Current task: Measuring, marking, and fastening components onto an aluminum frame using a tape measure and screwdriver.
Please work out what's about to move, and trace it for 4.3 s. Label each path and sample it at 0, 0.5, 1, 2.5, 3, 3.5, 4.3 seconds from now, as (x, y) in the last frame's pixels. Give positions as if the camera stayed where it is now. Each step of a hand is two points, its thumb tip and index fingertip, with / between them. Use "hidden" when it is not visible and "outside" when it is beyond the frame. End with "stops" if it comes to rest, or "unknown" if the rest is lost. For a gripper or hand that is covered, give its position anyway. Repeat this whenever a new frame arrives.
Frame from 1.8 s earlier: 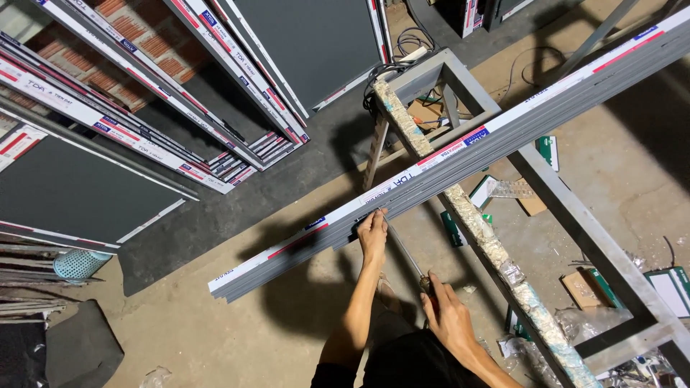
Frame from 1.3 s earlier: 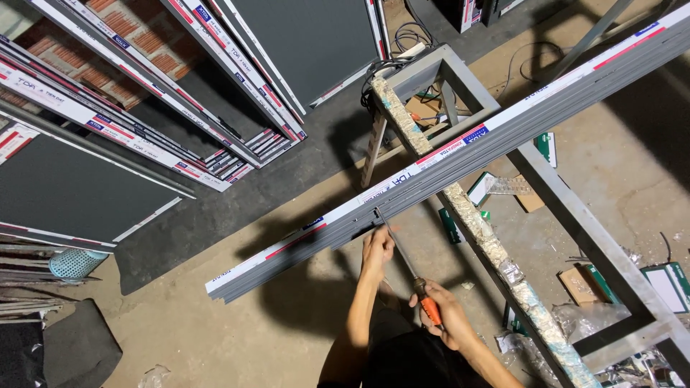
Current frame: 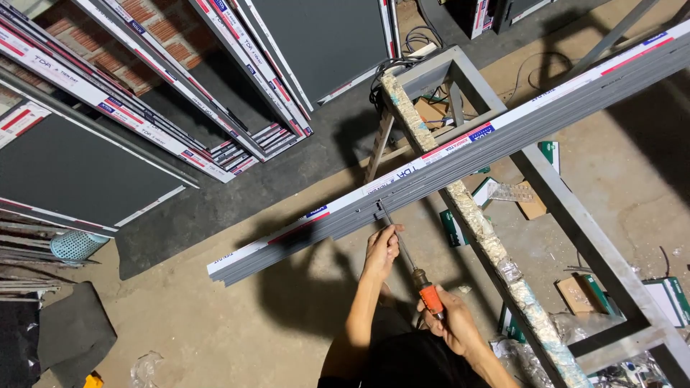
orange-handled screwdriver: (420, 280) (428, 278) (427, 277) (466, 302) (512, 322) (521, 324) (613, 344)
left hand: (394, 226)/(403, 229) (399, 225)/(405, 227) (397, 223)/(402, 228) (387, 229)/(389, 220) (402, 207)/(388, 196) (444, 187)/(433, 173) (565, 126)/(554, 105)
right hand: (437, 285)/(418, 307) (446, 285)/(420, 295) (443, 289)/(425, 297) (466, 315)/(460, 299) (510, 331)/(503, 323) (515, 331)/(509, 325) (605, 353)/(604, 350)

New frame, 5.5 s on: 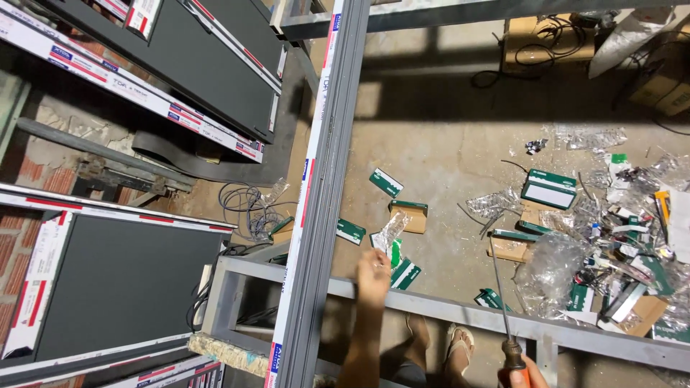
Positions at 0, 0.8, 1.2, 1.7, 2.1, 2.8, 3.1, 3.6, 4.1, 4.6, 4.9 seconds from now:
orange-handled screwdriver: hidden (489, 262) (467, 200) (455, 209) (458, 208) (474, 217) (449, 182) (428, 183) (424, 184) (424, 183) (430, 185)
left hand: (374, 248)/(371, 249) (386, 199)/(392, 204) (384, 171)/(388, 163) (443, 192)/(440, 194) (573, 230)/(578, 228) (368, 215)/(370, 199) (349, 178)/(354, 170) (338, 178)/(337, 168) (337, 174)/(339, 164) (336, 178)/(337, 169) (356, 177)/(365, 174)

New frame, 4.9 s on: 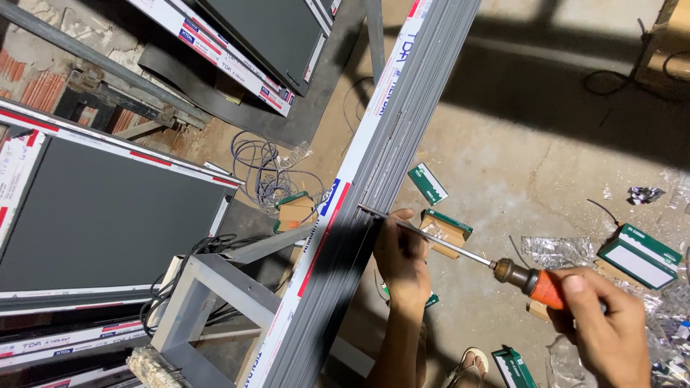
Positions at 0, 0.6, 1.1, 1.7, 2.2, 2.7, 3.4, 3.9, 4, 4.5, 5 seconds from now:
orange-handled screwdriver: (513, 274) (514, 264) (508, 271) (515, 263) (515, 267) (515, 268) (512, 272) (507, 274) (508, 274) (514, 273) (514, 260)
left hand: (392, 221)/(409, 223) (392, 218)/(405, 221) (405, 217)/(417, 223) (411, 218)/(412, 234) (398, 217)/(409, 227) (393, 216)/(406, 229) (392, 216)/(410, 233) (390, 218)/(406, 223) (391, 217)/(405, 223) (405, 220)/(417, 222) (417, 221)/(423, 222)
right hand: (567, 282)/(546, 282) (581, 277)/(555, 275) (576, 280)/(553, 305) (556, 307)/(574, 264) (549, 315)/(578, 269) (557, 304)/(567, 274) (548, 309)/(555, 282) (560, 282)/(551, 309) (538, 314)/(550, 275) (548, 304)/(552, 274) (546, 289)/(553, 263)

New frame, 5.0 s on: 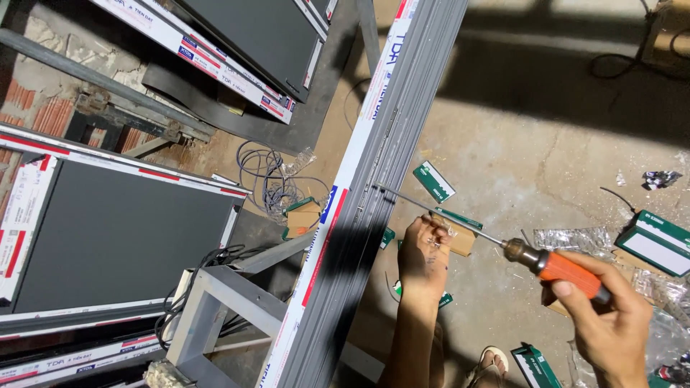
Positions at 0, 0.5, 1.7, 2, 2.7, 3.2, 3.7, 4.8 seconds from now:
orange-handled screwdriver: (523, 254) (511, 260) (569, 297) (578, 301) (564, 292) (526, 252) (522, 246) (532, 226)
left hand: (421, 220)/(427, 220) (428, 226)/(434, 231) (408, 219)/(411, 213) (407, 216)/(416, 235) (406, 217)/(420, 212) (388, 209)/(388, 178) (396, 208)/(386, 174) (423, 188)/(440, 193)
right hand: (557, 283)/(564, 256) (543, 286)/(549, 261) (605, 328)/(612, 300) (612, 332)/(622, 306) (594, 322)/(606, 291) (557, 282)/(566, 255) (551, 279)/(562, 248) (615, 224)/(583, 236)

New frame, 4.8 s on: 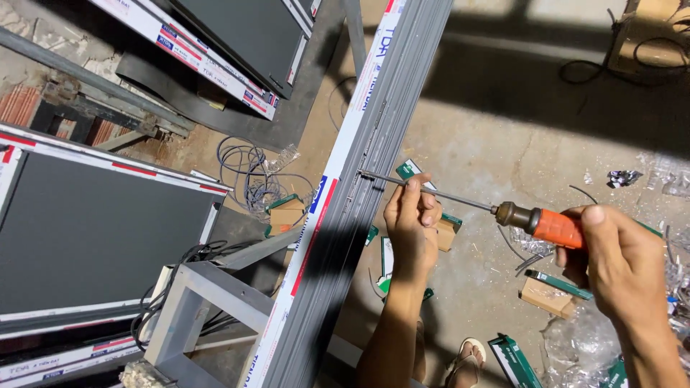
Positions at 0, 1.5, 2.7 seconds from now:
orange-handled screwdriver: (514, 216) (509, 228) (614, 223)
left hand: (412, 180)/(428, 185) (397, 178)/(409, 189) (403, 194)/(412, 206)
right hand: (590, 211)/(560, 224) (554, 267)/(563, 231) (679, 249)/(647, 249)

